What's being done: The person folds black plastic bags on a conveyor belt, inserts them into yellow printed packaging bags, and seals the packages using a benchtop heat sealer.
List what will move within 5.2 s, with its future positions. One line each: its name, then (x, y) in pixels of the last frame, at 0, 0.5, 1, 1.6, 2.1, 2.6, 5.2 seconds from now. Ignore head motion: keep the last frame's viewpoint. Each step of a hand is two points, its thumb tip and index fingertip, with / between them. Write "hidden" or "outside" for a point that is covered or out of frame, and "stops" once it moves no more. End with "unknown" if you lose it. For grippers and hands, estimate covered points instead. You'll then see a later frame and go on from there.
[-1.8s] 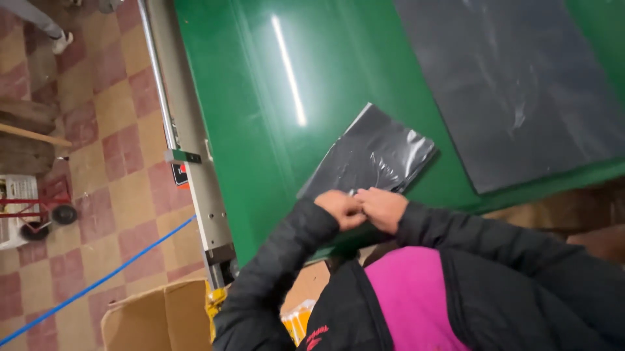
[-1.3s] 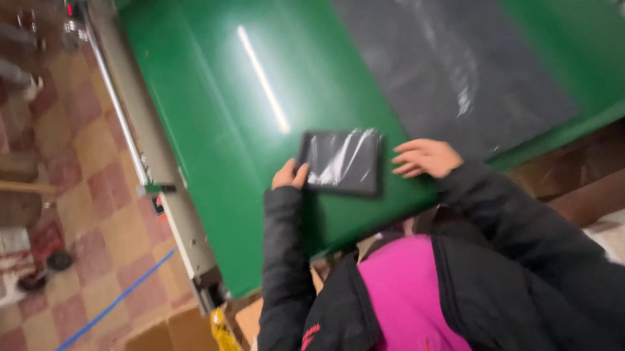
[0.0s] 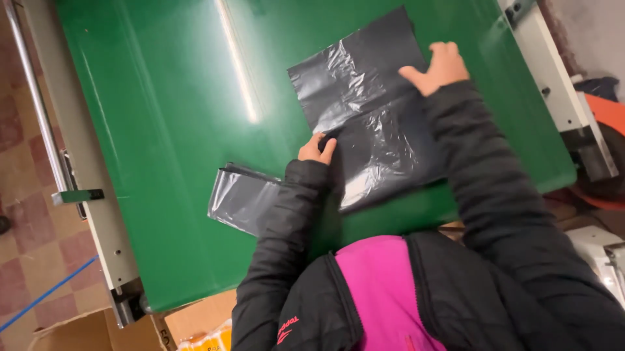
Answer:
stack of black plastic bags: (371, 117) (369, 121) (389, 153) (399, 140) (391, 154) (403, 161) hidden
yellow printed packaging bag: (208, 342) (208, 342) (208, 342) (208, 342) (208, 342) (208, 342) (331, 136)
left hand: (334, 141)/(327, 136) (326, 145)/(324, 143) (319, 146)/(312, 141) (382, 150)/(376, 125) (358, 217)/(353, 197) (354, 141)/(372, 166) (305, 141)/(316, 126)
right hand: (404, 71)/(434, 45) (397, 42)/(417, 46) (444, 119)/(436, 107) (365, 144)/(363, 122) (400, 199)/(398, 166) (428, 193)/(423, 181) (394, 129)/(376, 120)

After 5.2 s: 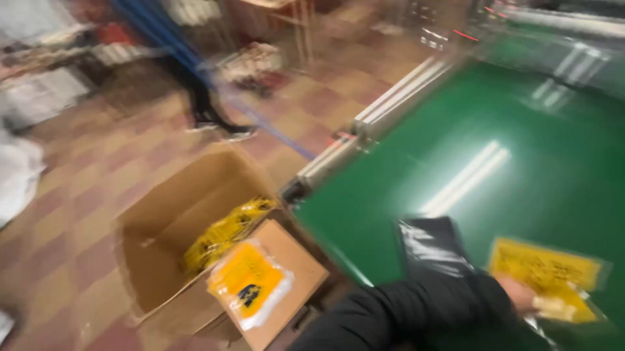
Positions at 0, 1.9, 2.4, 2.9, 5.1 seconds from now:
stack of black plastic bags: (432, 246) (432, 246) (432, 246) (451, 258) hidden
yellow printed packaging bag: (545, 278) (567, 294) (566, 333) outside outside
yellow printed packaging bag: (249, 281) (249, 281) (249, 281) (249, 281) (302, 200)
left hand: (530, 253)/(559, 257) (511, 303)/(510, 292) (516, 347)/(511, 342) (439, 256)/(441, 252) (327, 215)/(326, 215)

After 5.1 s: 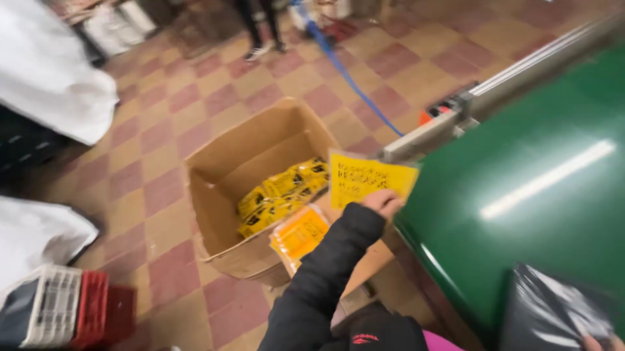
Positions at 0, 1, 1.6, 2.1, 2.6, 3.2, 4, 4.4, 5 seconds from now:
stack of black plastic bags: hidden (545, 339) (539, 323) outside hidden hidden hidden hidden hidden
yellow printed packaging bag: (620, 349) (620, 349) (620, 349) (620, 349) (620, 349) outside outside outside outside
yellow printed packaging bag: (371, 182) (579, 251) (564, 246) (535, 315) outside outside outside outside outside
left hand: (397, 204)/(395, 203) (568, 304)/(574, 299) (499, 270)/(492, 262) (466, 322)/(467, 316) outside outside outside outside outside

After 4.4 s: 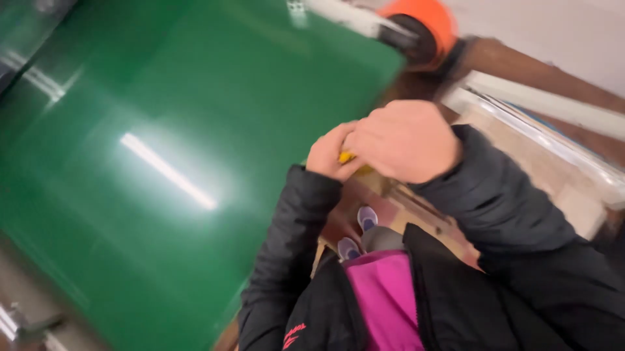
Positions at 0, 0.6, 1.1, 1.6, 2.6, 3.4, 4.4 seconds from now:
yellow printed packaging bag: (370, 137) (450, 142) (504, 145) (496, 145) (528, 126) (517, 126) (511, 127)
yellow printed packaging bag: (350, 158) (500, 178) (539, 183) (544, 183) (580, 168) (573, 175) (560, 174)
heat sealer lever arm: (557, 107) (557, 107) (557, 107) (557, 107) (557, 107) (546, 112) (544, 118)
left hand: (371, 155)/(360, 119) (499, 148)/(501, 149) (494, 106)/(482, 111) (487, 98)/(471, 106) (547, 148)/(549, 112) (569, 171)/(581, 137) (535, 147)/(521, 112)
right hand: (364, 146)/(359, 141) (556, 177)/(550, 176) (591, 172)/(590, 171) (596, 171)/(597, 170) (563, 159)/(585, 131) (616, 115)/(624, 117) (598, 128)/(609, 125)

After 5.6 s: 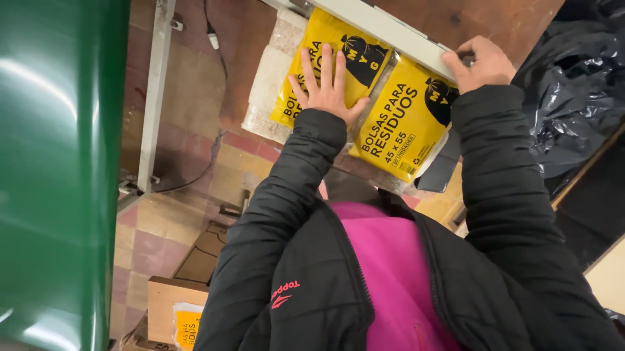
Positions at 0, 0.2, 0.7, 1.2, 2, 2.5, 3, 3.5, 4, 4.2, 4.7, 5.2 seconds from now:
yellow printed packaging bag: (332, 76) (331, 74) (330, 74) (338, 86) (343, 87) (212, 151) (38, 284) (77, 336) (175, 336) (192, 341) outside hidden
yellow printed packaging bag: (405, 119) (405, 119) (405, 119) (405, 119) (415, 120) (330, 160) (101, 258) (112, 295) (177, 321) (191, 328) outside hidden
heat sealer lever arm: (395, 34) (395, 33) (386, 29) (383, 29) (432, 31) (432, 31) hidden hidden hidden hidden hidden hidden
left hand: (366, 101)/(339, 50) (366, 101)/(339, 51) (364, 101)/(337, 53) (348, 89)/(302, 45) (336, 84)/(315, 68) (213, 167)/(196, 162) (40, 332)/(26, 335) outside (196, 329)/(195, 331) (206, 348)/outside outside outside
right hand: (449, 57)/(461, 53) (449, 57)/(461, 56) (449, 58)/(460, 56) (449, 58)/(463, 57) (440, 120)/(460, 113) (342, 164)/(334, 144) (96, 237)/(82, 235) (104, 289)/(98, 288) (160, 338)/(150, 341) (181, 334)/(182, 333) outside (106, 292)/(111, 290)

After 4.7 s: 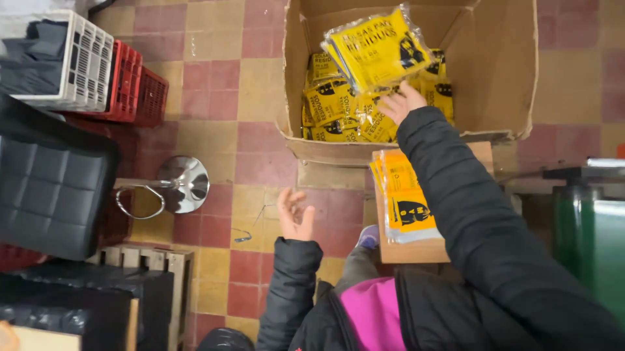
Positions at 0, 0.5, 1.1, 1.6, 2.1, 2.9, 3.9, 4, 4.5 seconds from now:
left hand: (314, 210)/(291, 190) (509, 267)/(515, 254) outside outside outside outside outside outside outside
right hand: (403, 88)/(391, 85) (564, 296)/(555, 284) outside outside outside outside outside outside outside

